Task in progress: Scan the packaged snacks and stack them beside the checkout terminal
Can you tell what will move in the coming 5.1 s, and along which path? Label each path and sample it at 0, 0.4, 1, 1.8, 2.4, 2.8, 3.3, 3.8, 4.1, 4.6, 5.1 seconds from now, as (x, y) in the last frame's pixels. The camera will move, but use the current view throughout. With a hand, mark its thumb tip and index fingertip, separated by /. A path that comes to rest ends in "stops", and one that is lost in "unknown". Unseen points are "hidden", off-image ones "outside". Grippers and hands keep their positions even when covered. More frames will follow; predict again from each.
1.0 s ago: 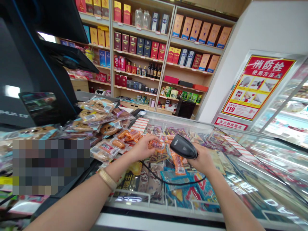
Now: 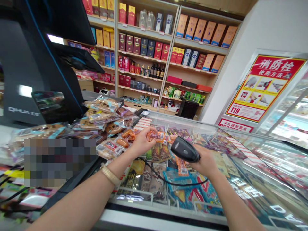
black handheld barcode scanner: (185, 150) (189, 147) (191, 143) (190, 143) (188, 145) (183, 150) (183, 150) (186, 148) (186, 147) (187, 144) (186, 144)
orange snack packet: (156, 134) (133, 134) (136, 131) (136, 131) (136, 131) (136, 131) (136, 131) hidden hidden hidden hidden
orange snack packet: (182, 166) (182, 166) (182, 166) (176, 170) (160, 140) (161, 137) (161, 138) (141, 130) (136, 134) (135, 131) (135, 131)
left hand: (153, 139)/(156, 133) (136, 129)/(136, 127) (168, 155)/(177, 151) (169, 171)/(175, 167) (157, 144)/(161, 138) (158, 142)/(161, 138) (159, 142)/(161, 136) (143, 131)/(144, 129) (142, 132)/(143, 129) (165, 138)/(165, 136) (165, 143)/(165, 138)
right hand: (187, 156)/(185, 151) (190, 153)/(188, 150) (192, 150)/(192, 148) (191, 151)/(191, 149) (189, 153)/(189, 151) (186, 157)/(185, 152) (185, 157)/(185, 155) (188, 155)/(185, 150) (188, 155)/(186, 153) (189, 153)/(188, 150) (188, 152)/(187, 148)

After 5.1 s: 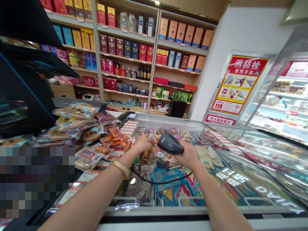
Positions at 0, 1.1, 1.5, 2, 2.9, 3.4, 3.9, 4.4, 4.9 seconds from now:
clear red-label sausage packet: (151, 137) (151, 137) (152, 137) (151, 136) (126, 148) stops
clear red-label sausage packet: hidden hidden hidden hidden (160, 149) (160, 147) (149, 134) (152, 136) (131, 126)
left hand: (151, 145)/(151, 140) (150, 129)/(146, 130) (150, 130)/(145, 130) (149, 130)/(144, 129) (151, 142)/(157, 136) (156, 148)/(160, 146) (144, 137)/(151, 133) (145, 138)/(153, 133) (132, 131)/(137, 129)

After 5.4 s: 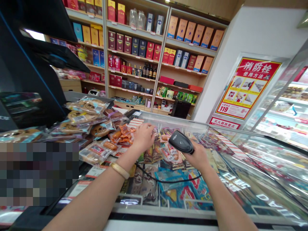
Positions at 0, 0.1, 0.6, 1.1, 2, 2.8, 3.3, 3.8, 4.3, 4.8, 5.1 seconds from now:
clear red-label sausage packet: (168, 153) (168, 153) (167, 154) (158, 135) (157, 132) (137, 138) (137, 138) (137, 138) hidden hidden hidden
clear red-label sausage packet: (176, 155) (176, 155) (176, 155) (176, 155) (176, 155) (176, 155) (175, 154) (174, 154) (162, 136) (162, 137) (152, 132)
left hand: (152, 135)/(155, 129) (160, 144)/(166, 138) (162, 158)/(167, 156) (155, 138)/(159, 133) (153, 135)/(156, 129) (157, 142)/(165, 136) (163, 154)/(171, 149) (161, 151)/(166, 150) (152, 138)/(159, 134) (153, 138)/(160, 135) (151, 135)/(157, 131)

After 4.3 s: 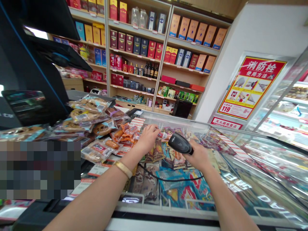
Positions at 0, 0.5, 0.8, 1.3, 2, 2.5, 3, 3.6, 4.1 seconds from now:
black handheld barcode scanner: (180, 144) (180, 145) (180, 144) (182, 143) (188, 138) (187, 138) (186, 140) (180, 144) (181, 143)
clear red-label sausage packet: (163, 135) (163, 136) (153, 132) (137, 139) (135, 144) stops
orange snack packet: hidden hidden hidden hidden (175, 143) (166, 140) (155, 133) (159, 134) (140, 119)
left hand: (153, 137)/(160, 133) (154, 137)/(161, 134) (153, 134)/(158, 130) (135, 126)/(136, 124) (177, 166)/(179, 160) (165, 151)/(169, 150) (162, 135)/(159, 132) (162, 133)/(158, 130) (141, 124)/(141, 116)
right hand: (183, 150)/(182, 149) (182, 152)/(181, 151) (183, 151)/(182, 149) (183, 149)/(183, 147) (188, 144)/(190, 144) (188, 146)/(190, 145) (187, 148)/(187, 146) (181, 152)/(180, 149) (183, 150)/(183, 149)

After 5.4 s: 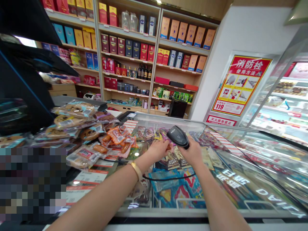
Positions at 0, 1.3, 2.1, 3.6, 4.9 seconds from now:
black handheld barcode scanner: (178, 137) (165, 146) (169, 143) (172, 141) (169, 143)
orange snack packet: (169, 146) (141, 134) (133, 127) (126, 139) (126, 139)
orange snack packet: hidden (154, 150) (154, 150) (152, 146) (140, 132)
left hand: (168, 150)/(169, 146) (145, 132)/(144, 125) (133, 131)/(137, 121) (154, 149)/(156, 144) (146, 135)/(146, 131)
right hand: (179, 144)/(179, 141) (167, 154)/(166, 149) (171, 151)/(170, 148) (174, 149)/(173, 146) (172, 151)/(171, 147)

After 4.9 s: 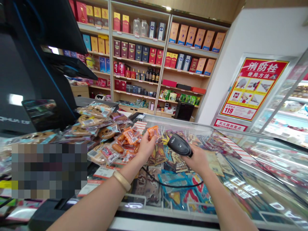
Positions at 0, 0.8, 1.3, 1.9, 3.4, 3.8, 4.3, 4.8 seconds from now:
black handheld barcode scanner: (180, 145) (169, 154) (162, 161) stops
orange snack packet: (153, 133) (132, 153) (132, 159) (132, 162) (123, 154) (122, 155) (116, 156) (107, 152)
left hand: (157, 136)/(157, 132) (133, 166)/(141, 152) (130, 172)/(137, 154) (129, 168)/(135, 156) (122, 155)/(125, 145) (123, 157)/(127, 146) (120, 154)/(124, 148) (118, 150)/(114, 146)
right hand: (182, 153)/(181, 149) (177, 162)/(173, 154) (170, 171)/(167, 159) (169, 170)/(170, 158) (167, 173)/(167, 163) (166, 172)/(166, 164) (166, 173)/(166, 164) (167, 173)/(165, 160)

